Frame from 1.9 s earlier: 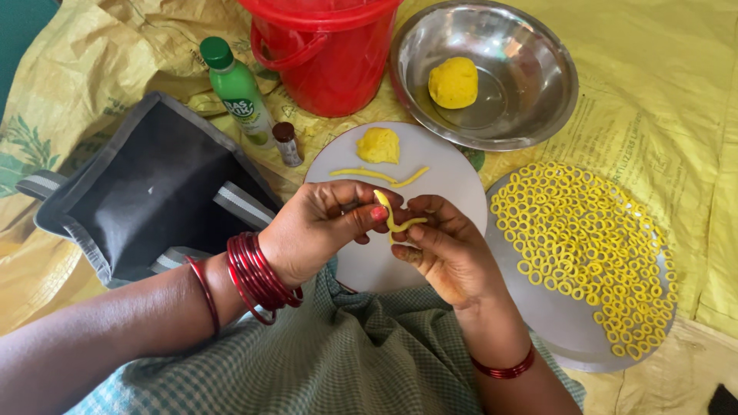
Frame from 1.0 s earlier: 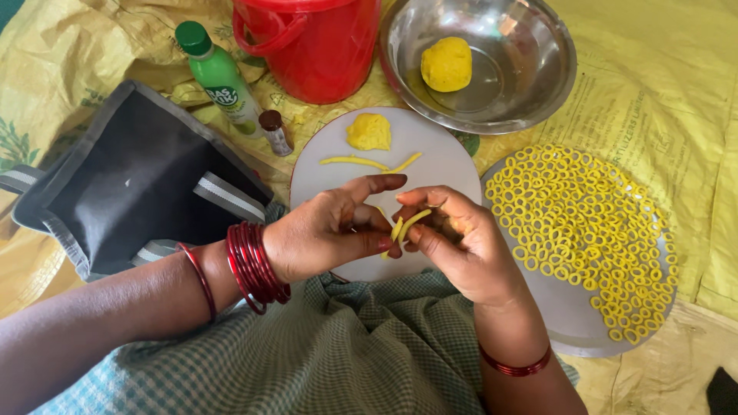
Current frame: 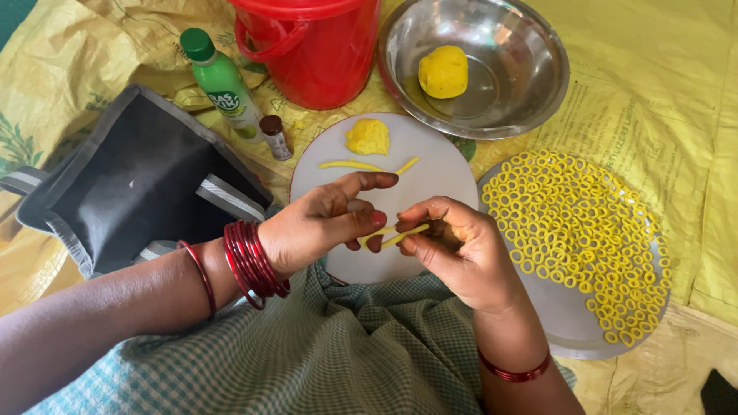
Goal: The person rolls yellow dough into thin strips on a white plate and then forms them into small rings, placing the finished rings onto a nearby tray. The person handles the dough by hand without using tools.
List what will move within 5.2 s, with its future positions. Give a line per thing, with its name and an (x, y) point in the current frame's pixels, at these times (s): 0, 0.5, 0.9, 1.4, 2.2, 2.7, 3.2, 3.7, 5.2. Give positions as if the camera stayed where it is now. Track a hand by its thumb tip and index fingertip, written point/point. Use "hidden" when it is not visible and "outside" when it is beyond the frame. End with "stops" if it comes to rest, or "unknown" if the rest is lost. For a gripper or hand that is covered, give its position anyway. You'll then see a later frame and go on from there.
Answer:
yellow dough strip shaped into a ring: (392, 236) (400, 237) (390, 239) (395, 237) (388, 235) (382, 240) (375, 241) hidden (369, 227)
left hand: (378, 222)/(396, 184) (385, 240)/(405, 204) (384, 228)/(401, 208) (381, 238)/(403, 220) (380, 253)/(390, 239) (373, 259)/(382, 240) (375, 254)/(389, 237) (378, 229)/(385, 226) (358, 220)/(375, 205)
right hand: (413, 244)/(408, 221) (408, 245)/(406, 208) (401, 254)/(401, 208) (407, 239)/(400, 205) (390, 238)/(389, 204) (388, 241)/(372, 210) (411, 213)/(410, 189) (419, 199)/(404, 195) (394, 230)/(383, 221)

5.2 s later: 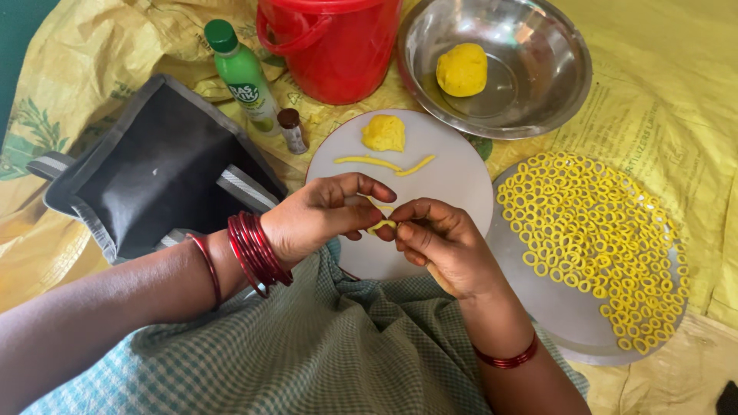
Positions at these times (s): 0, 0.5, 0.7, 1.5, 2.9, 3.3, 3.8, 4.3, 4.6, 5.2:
yellow dough strip shaped into a ring: (383, 224) (392, 228) (393, 229) hidden (384, 224) (378, 226) (371, 228) (401, 210) (398, 218) (391, 230)
left hand: (373, 215)/(390, 202) (383, 225)/(397, 206) (384, 224)/(397, 204) (390, 223)/(404, 203) (383, 210)/(398, 199) (383, 216)/(397, 197) (384, 210)/(400, 201) (379, 220)/(405, 181) (379, 222)/(402, 186) (372, 235)/(399, 190)
right hand: (408, 227)/(397, 218) (403, 234)/(399, 229) (403, 233)/(398, 225) (430, 204)/(420, 191) (416, 201)/(407, 197) (414, 202)/(406, 199) (413, 203)/(404, 199) (413, 201)/(403, 200) (425, 196)/(416, 189) (399, 241)/(395, 220)

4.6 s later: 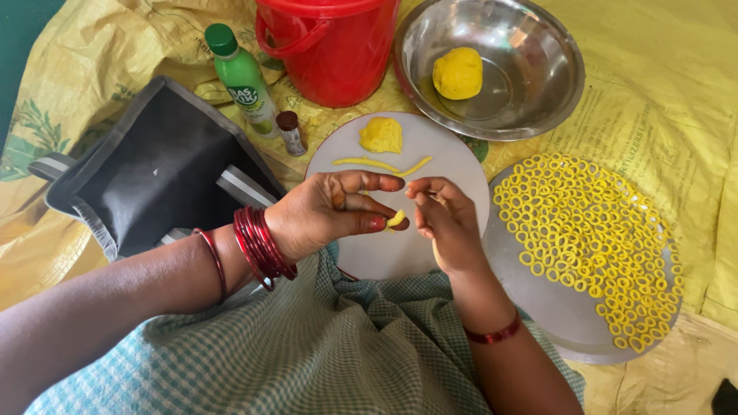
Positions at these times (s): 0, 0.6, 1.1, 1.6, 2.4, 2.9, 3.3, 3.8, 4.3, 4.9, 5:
yellow dough strip shaped into a ring: (395, 219) (387, 231) (392, 225) (391, 230) (396, 224) (395, 225) (395, 223) (387, 231) (390, 216) (389, 224) (391, 216)
left hand: (376, 223)/(399, 187) (370, 235)/(396, 192) (373, 238)/(392, 198) (377, 233)/(394, 196) (376, 221)/(392, 195) (378, 221)/(388, 218) (381, 219)/(386, 221) (383, 223)/(384, 225) (381, 222)/(386, 213) (382, 219)/(388, 219) (380, 215)/(386, 213)
right hand: (422, 197)/(413, 190) (397, 241)/(393, 220) (403, 234)/(400, 220) (401, 234)/(396, 225) (414, 224)/(409, 201) (407, 223)/(404, 215) (411, 219)/(398, 208) (402, 228)/(394, 217) (401, 225)/(402, 208) stops

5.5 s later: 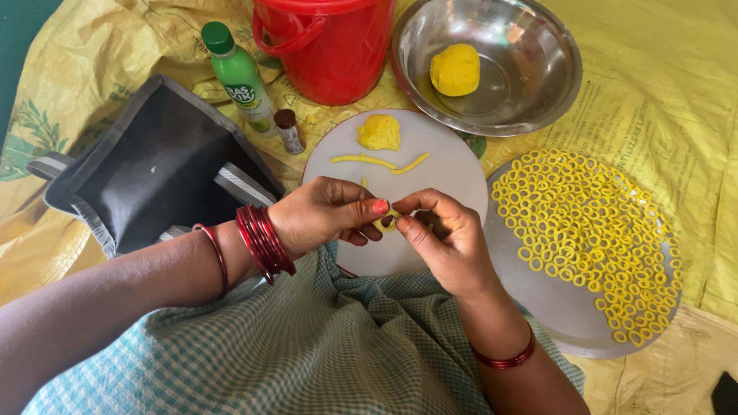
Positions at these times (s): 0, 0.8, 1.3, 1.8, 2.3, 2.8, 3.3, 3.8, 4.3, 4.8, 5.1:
yellow dough strip shaped into a ring: (387, 220) (388, 213) (451, 171) (508, 221) (506, 233) stops
thin wavy yellow dough strip: (366, 182) (366, 182) (366, 182) (366, 182) (366, 182) (366, 182) (366, 182) (373, 206) (382, 199) (400, 185) (412, 183)
left hand: (381, 205)/(383, 223) (381, 216)/(389, 218) (348, 214)/(355, 215) (343, 216)/(346, 204) (354, 227)/(355, 219) (366, 230)/(369, 218) (358, 227)/(363, 215) (339, 230)/(343, 218) (378, 228)/(377, 184) (388, 206)/(386, 199) (378, 199)/(376, 187)
right hand: (402, 223)/(399, 213) (406, 222)/(399, 206) (442, 194)/(446, 180) (503, 218)/(509, 217) (514, 216)/(528, 221) (433, 213)/(425, 207) (454, 195)/(453, 190) (388, 215)/(391, 215) (402, 195)/(390, 201) (412, 201)/(403, 197) (418, 192)/(411, 191)

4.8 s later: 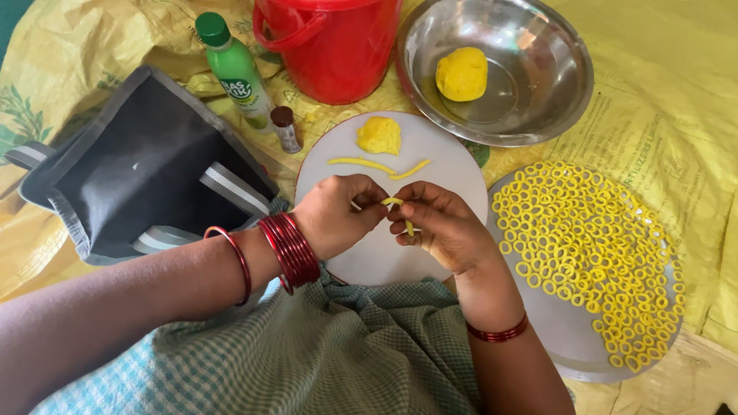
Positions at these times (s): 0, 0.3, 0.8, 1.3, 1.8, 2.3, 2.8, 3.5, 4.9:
thin wavy yellow dough strip: (392, 202) (405, 198) (398, 218) (387, 197) (380, 202) (362, 201) (346, 206) (356, 218) (357, 234)
left hand: (385, 211)/(383, 203) (375, 204)/(374, 191) (388, 212)/(392, 200) (383, 200)/(390, 186) (384, 200)/(386, 191) (378, 190)/(380, 183) (381, 202)/(387, 193) (384, 203)/(390, 198) (384, 191)/(397, 206)
right hand: (410, 207)/(401, 202) (416, 199)/(410, 197) (406, 200)/(399, 202) (407, 204)/(398, 200) (402, 211)/(391, 202) (404, 211)/(391, 205) (401, 215)/(387, 213) (410, 210)/(380, 215) (407, 214)/(380, 219)

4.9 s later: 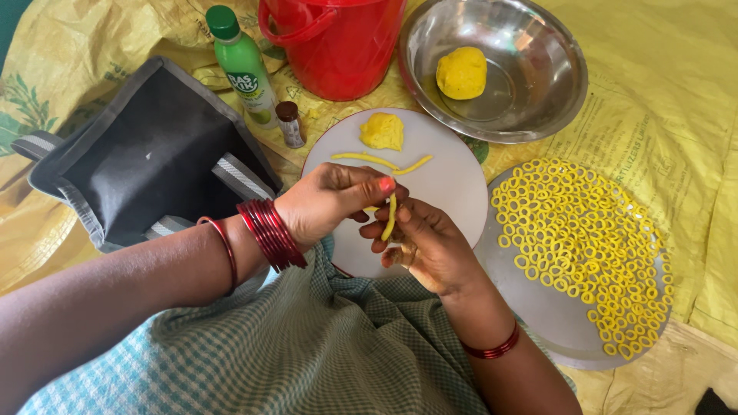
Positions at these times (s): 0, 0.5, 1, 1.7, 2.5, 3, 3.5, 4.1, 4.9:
thin wavy yellow dough strip: (391, 214) (390, 207) (389, 203) (386, 189) (402, 207) (395, 226) (387, 232) (380, 233) (384, 222)
left hand: (388, 185)/(400, 201) (390, 191)/(396, 193) (388, 185)/(395, 186) (380, 176)/(395, 168) (393, 221)/(405, 176) (389, 242)/(402, 184) (385, 225)/(398, 180) (382, 223)/(396, 177) (381, 209)/(402, 174)
right hand: (410, 209)/(382, 214) (407, 216)/(377, 218) (407, 216)/(373, 221) (403, 210)/(392, 203) (414, 211)/(412, 196) (407, 228)/(399, 214) (408, 229)/(397, 217) (416, 233)/(405, 206) (440, 226)/(445, 178)

